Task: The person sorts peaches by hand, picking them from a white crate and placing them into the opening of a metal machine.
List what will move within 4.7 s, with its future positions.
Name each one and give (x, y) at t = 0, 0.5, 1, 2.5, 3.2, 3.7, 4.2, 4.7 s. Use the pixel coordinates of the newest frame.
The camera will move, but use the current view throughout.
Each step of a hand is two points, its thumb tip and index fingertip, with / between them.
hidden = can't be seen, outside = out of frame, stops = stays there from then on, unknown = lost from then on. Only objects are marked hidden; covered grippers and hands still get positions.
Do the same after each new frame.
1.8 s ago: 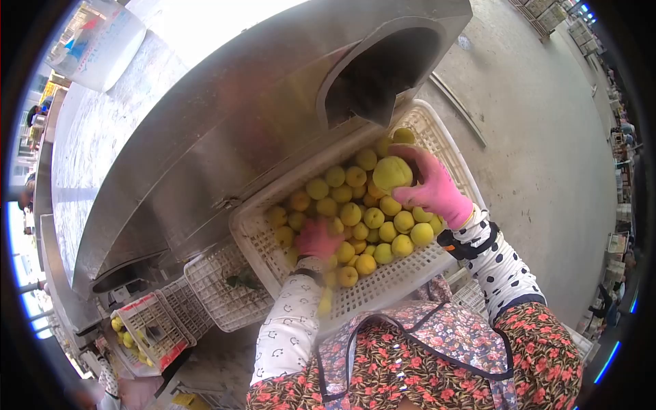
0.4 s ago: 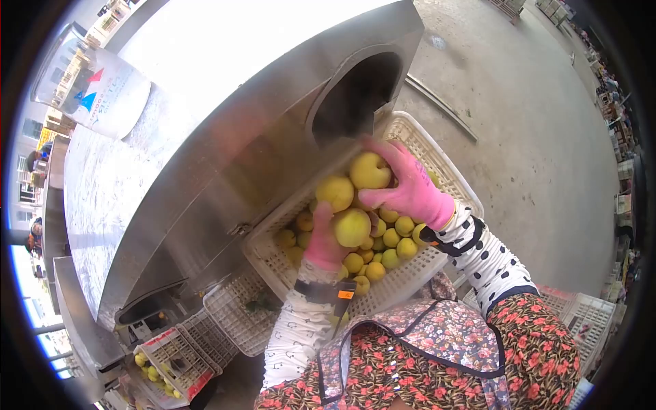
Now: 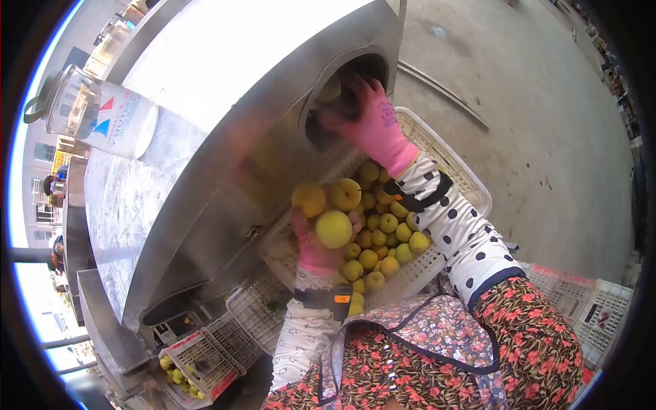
yellow peach: (309, 199) (320, 182) hidden hidden hidden hidden hidden hidden
yellow-green peach: (333, 229) (340, 215) (341, 196) hidden hidden hidden hidden hidden
yellow peach: hidden hidden hidden hidden (354, 212) (352, 127) hidden hidden
yellow peach: hidden hidden hidden hidden (343, 237) (348, 199) (348, 169) hidden
yellow-green peach: hidden hidden hidden hidden (321, 235) (317, 198) (312, 183) (327, 170)
left hand: (285, 209)/(332, 185) (292, 188)/(338, 175) (329, 187)/(336, 175) (337, 194)/(340, 197) (319, 240)/(335, 222) (293, 206)/(322, 182) (285, 195)/(322, 156) (333, 188)/(336, 164)
right hand: (326, 119)/(346, 77) (317, 119)/(331, 92) (319, 113)/(335, 73) (338, 121)/(334, 92) (359, 216)/(348, 203) (351, 142)/(356, 112) (346, 192)/(344, 139) (333, 188)/(330, 131)

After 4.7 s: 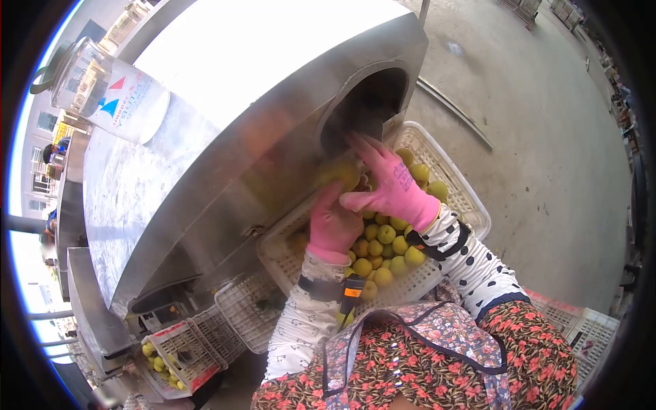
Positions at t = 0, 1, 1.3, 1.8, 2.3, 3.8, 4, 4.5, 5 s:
orange-yellow peach: hidden hidden (342, 217) (367, 99) hidden hidden hidden hidden hidden
yellow peach: hidden hidden hidden hidden (321, 264) (340, 185) (364, 153) hidden hidden
yellow-green peach: hidden hidden hidden hidden (334, 286) (351, 218) (370, 211) (357, 182) (357, 135)
left hand: (345, 192)/(348, 169) (329, 249)/(301, 237) (339, 249)/(312, 236) (337, 250)/(314, 235) (313, 263)/(327, 260) (336, 191)/(355, 182) (337, 164)/(367, 161) (376, 192)/(356, 163) (320, 216)/(325, 217)
right hand: (345, 192)/(349, 137) (317, 235)/(326, 221) (340, 231)/(346, 205) (352, 114)/(361, 94) (345, 223)/(334, 218) (344, 135)/(358, 102) (353, 166)/(365, 132) (351, 206)/(356, 153) (346, 146)/(368, 122)

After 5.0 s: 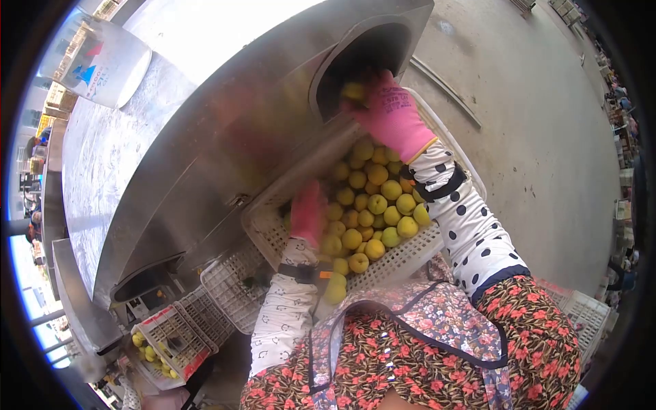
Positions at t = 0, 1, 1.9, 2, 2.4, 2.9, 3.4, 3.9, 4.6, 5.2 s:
yellow-green peach: hidden hidden hidden hidden hidden (361, 192) (375, 151) hidden hidden hidden
yellow peach: hidden hidden hidden hidden hidden (343, 189) (332, 163) (337, 154) (368, 78) hidden
yellow peach with leaves: hidden hidden hidden hidden hidden (354, 222) (345, 212) (349, 196) (345, 165) (356, 76)
left hand: (312, 181)/(316, 183) (342, 226)/(323, 214) (357, 215)/(341, 195) (358, 213)/(341, 194) (355, 211)/(339, 192) (352, 200)/(352, 184) (293, 158)/(352, 143) (306, 152)/(343, 141) (318, 153)/(341, 143) (341, 193)/(330, 185)
right hand: (344, 105)/(366, 82) (358, 205)/(353, 199) (394, 89)/(404, 63) (395, 137)/(395, 113) (396, 183)/(378, 170) (369, 93)/(371, 62) (379, 174)/(368, 111) (352, 93)/(360, 55) (356, 94)/(362, 74) (347, 86)/(367, 61)

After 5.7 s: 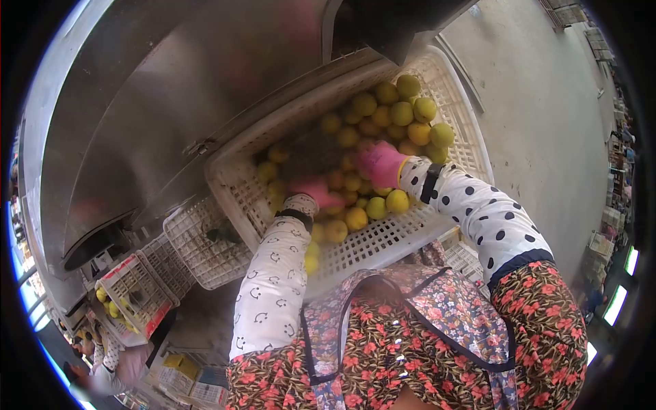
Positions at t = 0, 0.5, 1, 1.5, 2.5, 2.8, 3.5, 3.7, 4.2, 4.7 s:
green peach: hidden hidden hidden hidden (398, 123) (407, 109) hidden hidden hidden hidden
orange-yellow peach: hidden hidden hidden hidden (331, 127) (333, 109) (393, 54) hidden hidden hidden
yellow-green peach: hidden hidden hidden hidden (329, 185) (336, 172) (360, 143) (350, 105) (374, 30) hidden
left hand: (342, 207)/(322, 182) (348, 204)/(321, 173) (348, 214)/(331, 187) (341, 218)/(330, 191) (282, 110)/(369, 127) (289, 100)/(368, 110) (322, 70)/(385, 99) (364, 105)/(339, 77) (328, 92)/(336, 96) (356, 181)/(336, 165)
right hand: (372, 178)/(361, 164) (378, 58)/(409, 28) (384, 174)/(387, 153) (403, 59)/(428, 11) (379, 152)/(402, 78) (391, 145)/(412, 71) (374, 70)/(398, 25) (340, 11)/outside (365, 44)/(391, 20) (399, 140)/(399, 120)

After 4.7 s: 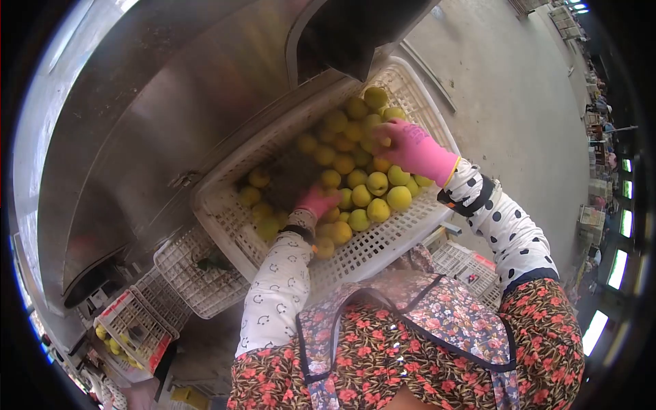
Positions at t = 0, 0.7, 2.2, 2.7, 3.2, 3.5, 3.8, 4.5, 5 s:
yellow-green peach: hidden (326, 144) (319, 119) (352, 81) hidden hidden hidden hidden hidden
left hand: (340, 197)/(319, 184) (312, 150)/(335, 144) (285, 110)/(322, 90) (341, 93)/(359, 75) (317, 194)/(311, 193) (350, 199)/(333, 179) (357, 213)/(342, 189) (368, 200)/(345, 185) (380, 205)/(360, 182)
right hand: (377, 153)/(374, 133) (350, 205)/(350, 143) (363, 108)/(380, 63) (349, 104)/(367, 59) (372, 102)/(371, 84) (398, 188)/(387, 180) (394, 186)/(389, 181) (405, 201)/(392, 179) (407, 202)/(394, 179)

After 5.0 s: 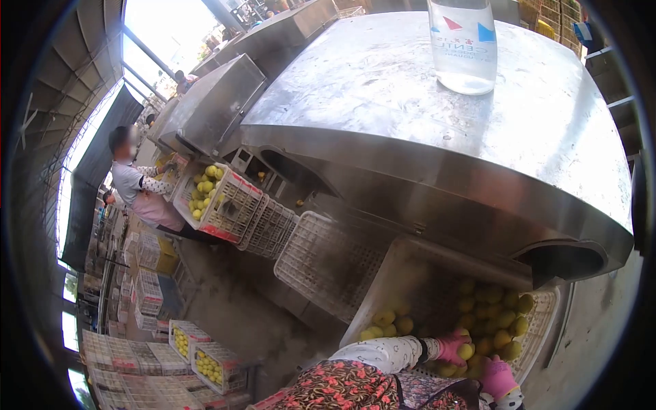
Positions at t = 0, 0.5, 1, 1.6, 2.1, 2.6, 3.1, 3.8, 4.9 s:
green peach: hidden (482, 352) (502, 316) hidden hidden hidden hidden hidden hidden
yellow peach: hidden hidden (483, 304) (500, 298) (540, 289) hidden hidden hidden hidden
yellow peach: hidden (467, 319) (466, 285) (487, 277) (503, 272) (510, 273) (550, 269) hidden hidden
left hand: (459, 369)/(468, 346) (471, 315)/(478, 319) (448, 263)/(484, 284) (473, 253)/(504, 269) (500, 251)/(522, 270) (504, 259)/(519, 268) (506, 262)/(512, 273) (447, 315)/(455, 299) (444, 315)/(459, 300)
right hand: (471, 383)/(484, 364) (478, 364)/(487, 339) (489, 330)/(517, 300) (538, 257)/(565, 232) (543, 293)/(551, 268) (532, 255)/(560, 241) (539, 271)/(569, 262) (490, 306)/(500, 299) (548, 250)/(564, 248)

